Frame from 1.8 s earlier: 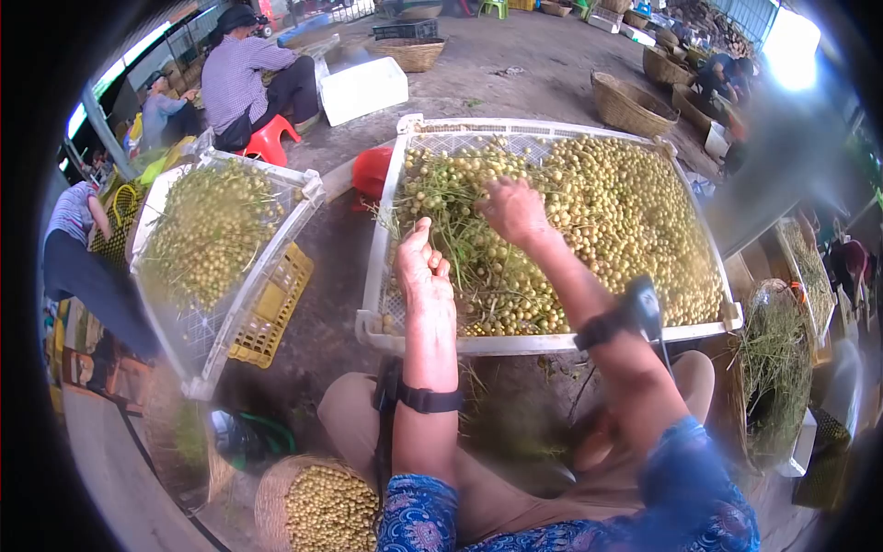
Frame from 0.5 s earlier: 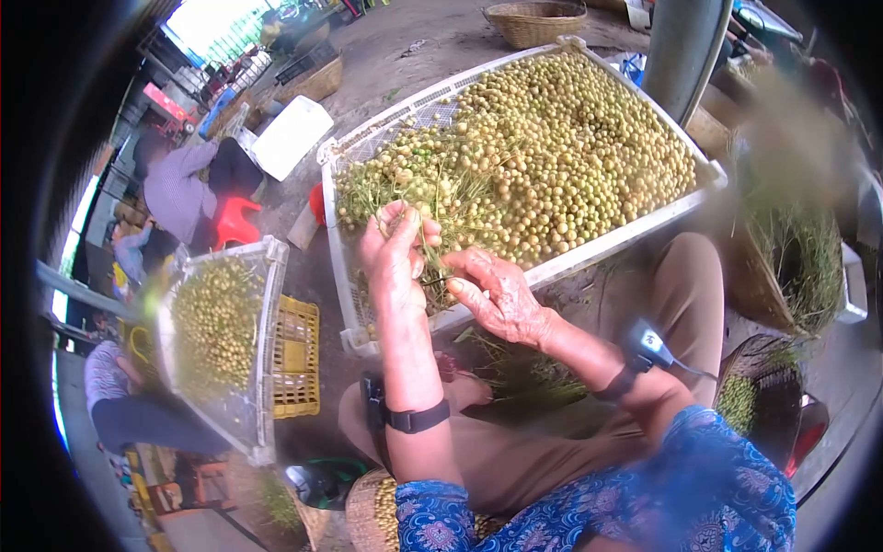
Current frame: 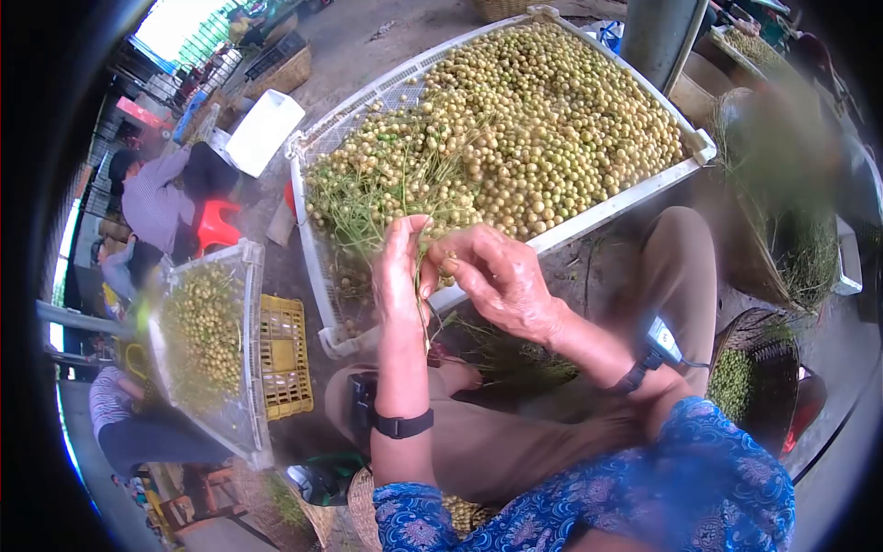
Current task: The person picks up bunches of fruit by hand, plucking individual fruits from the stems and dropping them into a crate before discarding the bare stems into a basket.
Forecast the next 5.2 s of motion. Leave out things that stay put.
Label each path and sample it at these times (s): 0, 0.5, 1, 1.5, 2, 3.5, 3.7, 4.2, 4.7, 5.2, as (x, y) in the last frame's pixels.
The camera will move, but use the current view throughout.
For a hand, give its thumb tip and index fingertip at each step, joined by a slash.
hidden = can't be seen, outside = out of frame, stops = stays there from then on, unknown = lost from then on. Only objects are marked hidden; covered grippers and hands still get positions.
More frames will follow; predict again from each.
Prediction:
bunch of green stems with yellow fruit: (418, 241) (429, 238) (430, 243) (451, 252) (457, 259) (464, 270) (455, 270) (451, 269) (471, 273) (478, 270)
left hand: (391, 220)/(421, 222) (427, 225)/(439, 231) (409, 231)/(424, 231) (428, 246)/(449, 234) (452, 254)/(456, 253) (448, 261)/(461, 255) (442, 259)/(453, 252) (452, 249)/(454, 249) (464, 265)/(470, 261) (461, 245)/(472, 241)
right hand: (456, 263)/(453, 248) (451, 279)/(459, 275) (510, 255)/(508, 263) (503, 233)/(492, 234) (504, 235)/(497, 235) (533, 212)/(527, 235) (578, 196)/(562, 211) (480, 274)/(488, 267) (494, 260)/(483, 271) (560, 209)/(533, 228)

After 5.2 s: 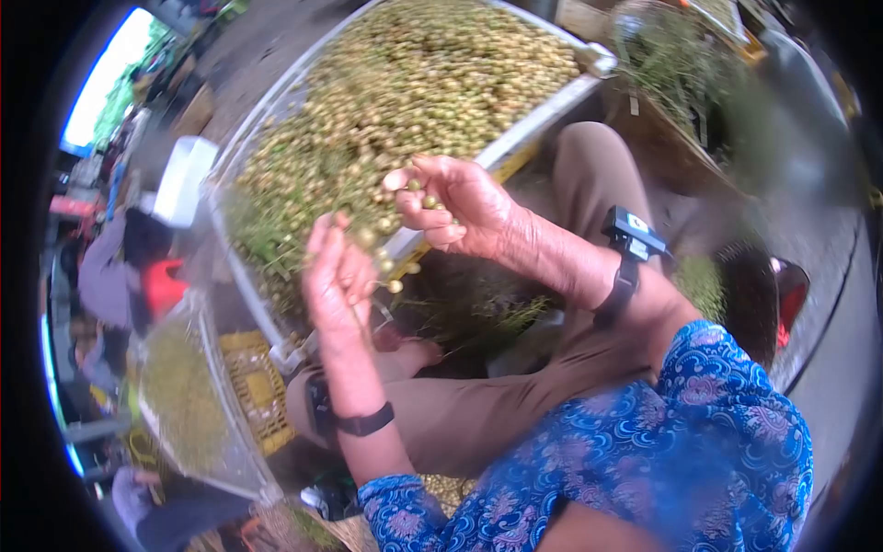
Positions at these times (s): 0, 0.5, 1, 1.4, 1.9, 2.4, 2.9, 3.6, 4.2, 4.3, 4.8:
bunch of green stems with yellow fruit: (356, 246) (372, 205) (421, 174) (350, 183) (332, 163) (318, 162) (322, 162) (334, 170) (347, 177) (339, 176) (317, 177)
left hand: (331, 227)/(343, 220) (377, 239)/(365, 198) (423, 188)/(423, 155) (355, 180)/(362, 155) (337, 171)/(343, 152) (327, 175)/(334, 155) (321, 172)/(346, 164) (349, 183)/(374, 184) (368, 181)/(389, 187) (359, 180)/(379, 186) (327, 185)/(350, 186)
right hand: (420, 158)/(395, 187) (725, 197)/(725, 196) (626, 168)/(610, 157) (397, 190)/(387, 207) (391, 178)/(383, 189) (397, 157)/(395, 160) (385, 99)/(361, 124) (377, 139)/(372, 128) (387, 130)/(382, 134) (388, 127)/(378, 135) (413, 98)/(401, 106)

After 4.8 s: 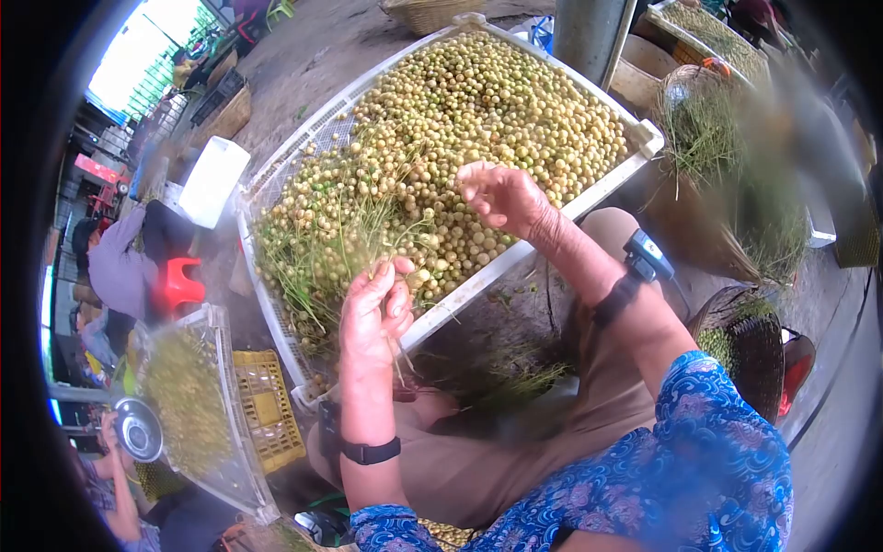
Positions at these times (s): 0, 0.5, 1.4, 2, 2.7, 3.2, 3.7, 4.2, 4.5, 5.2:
bunch of green stems with yellow fruit: (375, 251) (378, 253) (393, 264) (378, 265) (383, 275) (353, 276) (212, 366) (209, 358) (223, 332) (283, 297)
sprig of yellow fruit: hidden hidden hidden hidden hidden hidden (275, 236) (270, 219) (253, 243) (304, 273)
left hand: (386, 263)/(408, 266) (382, 271)/(405, 273) (407, 275)/(426, 283) (390, 275)/(412, 279) (391, 264)/(408, 265) (371, 278)/(382, 274) (215, 352)/(211, 347) (208, 342)/(214, 332) (229, 308)/(236, 300) (292, 284)/(315, 278)
right hand: (476, 173)/(463, 179) (463, 185)/(442, 206) (444, 195)/(449, 202) (458, 200)/(444, 214) (419, 263)/(414, 275) (408, 289)/(416, 295) (314, 222)/(318, 219) (285, 205)/(292, 205) (285, 227)/(299, 229) (372, 276)/(368, 284)

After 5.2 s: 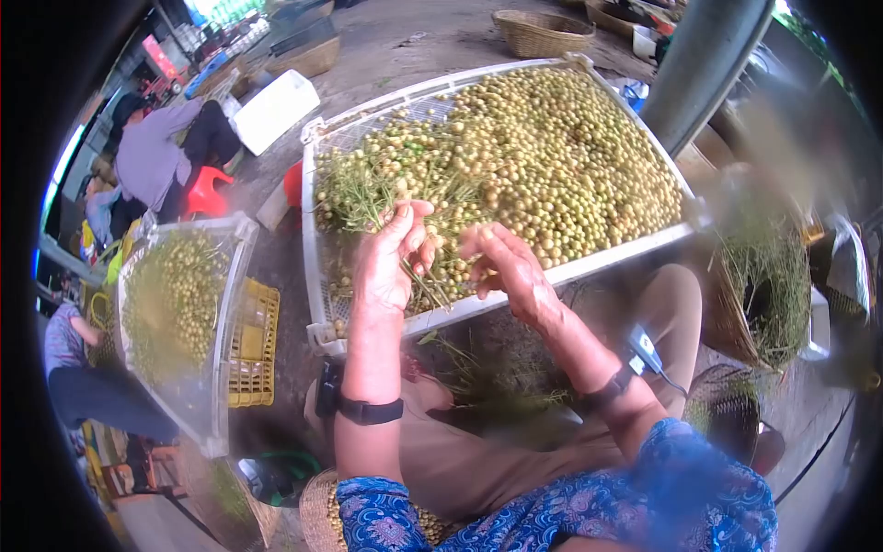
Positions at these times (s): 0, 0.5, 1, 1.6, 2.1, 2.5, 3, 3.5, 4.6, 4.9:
bunch of green stems with yellow fruit: (386, 214) (435, 226) (447, 219) (467, 230) (467, 233) (468, 234) (469, 238) (415, 231) (372, 216) (393, 209)
sprig of yellow fruit: hidden hidden hidden hidden hidden hidden hidden hidden (420, 194) (420, 216)
left hand: (405, 205)/(425, 210) (461, 225)/(469, 241) (462, 229)/(477, 243) (491, 233)/(499, 260) (494, 238)/(497, 240) (501, 246)/(508, 250) (511, 260)/(513, 266) (458, 248)/(462, 249) (413, 206)/(414, 203) (426, 209)/(428, 214)
right hand: (484, 229)/(465, 238) (496, 263)/(492, 255) (532, 218)/(498, 223) (530, 215)/(510, 215) (510, 211)/(505, 220) (548, 217)/(530, 225) (544, 211)/(509, 223) (573, 112)/(566, 126) (431, 237)/(447, 248) (433, 281)/(444, 281)

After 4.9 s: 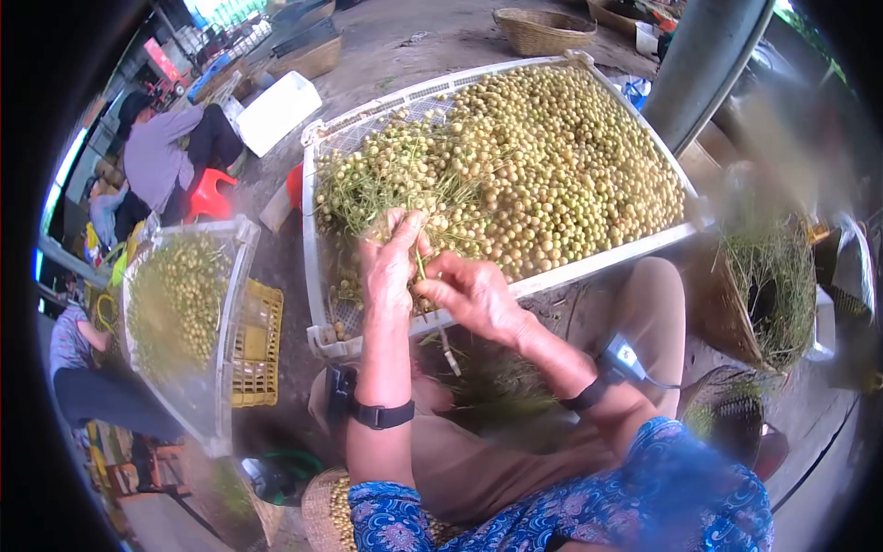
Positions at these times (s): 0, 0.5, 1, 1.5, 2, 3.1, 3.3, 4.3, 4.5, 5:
bunch of green stems with yellow fruit: (386, 214) (414, 220) (419, 224) (433, 224) (436, 226) (444, 230) (443, 229) (449, 230) (442, 224) (455, 232)
left hand: (419, 214)/(422, 218) (440, 222)/(446, 228) (452, 229)/(455, 236) (470, 237)/(469, 240) (467, 234)/(466, 241) (479, 241)/(480, 252) (474, 242)/(478, 254) (467, 242)/(477, 253) (460, 241)/(468, 251) (462, 243)/(476, 255)
right hand: (427, 286)/(439, 285) (480, 231)/(468, 226) (526, 215)/(508, 224) (492, 243)/(486, 251) (502, 241)/(509, 247) (533, 227)/(529, 234) (537, 223)/(525, 229) (505, 249)/(493, 258) (500, 266)/(508, 259) (499, 247)/(491, 250)

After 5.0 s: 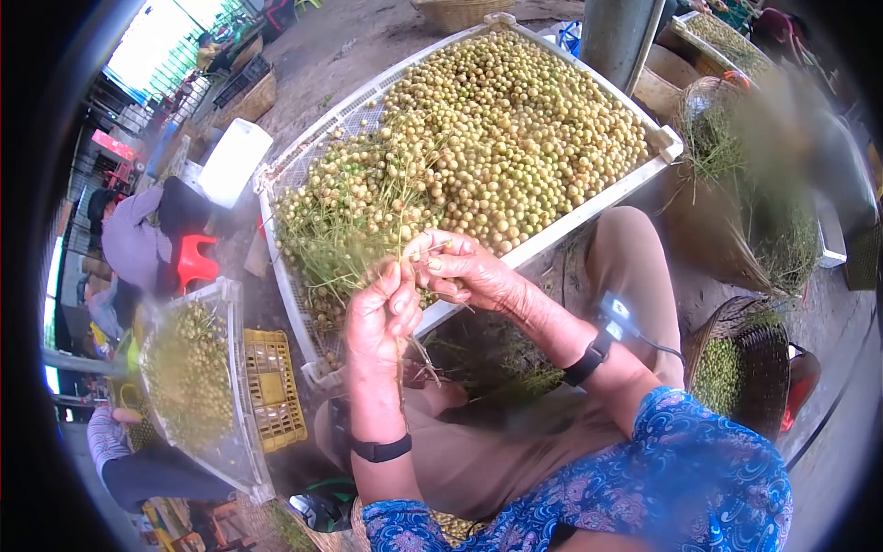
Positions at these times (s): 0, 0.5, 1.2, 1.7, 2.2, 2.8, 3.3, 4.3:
bunch of green stems with yellow fruit: (375, 255) (374, 253) (387, 262) (393, 262) (399, 260) (409, 234) (404, 228) (392, 253)
left hand: (385, 264)/(403, 271) (381, 261)/(399, 266) (403, 269)/(421, 278) (413, 267)/(432, 275) (423, 264)/(438, 271) (425, 240)/(440, 248) (423, 241)/(440, 248) (428, 253)/(438, 251)
right hand: (426, 255)/(421, 259) (459, 223)/(442, 238) (475, 194)/(435, 211) (449, 209)/(435, 213) (454, 198)/(448, 207) (478, 129)/(480, 142) (463, 147)/(441, 156) (445, 212)/(420, 207)

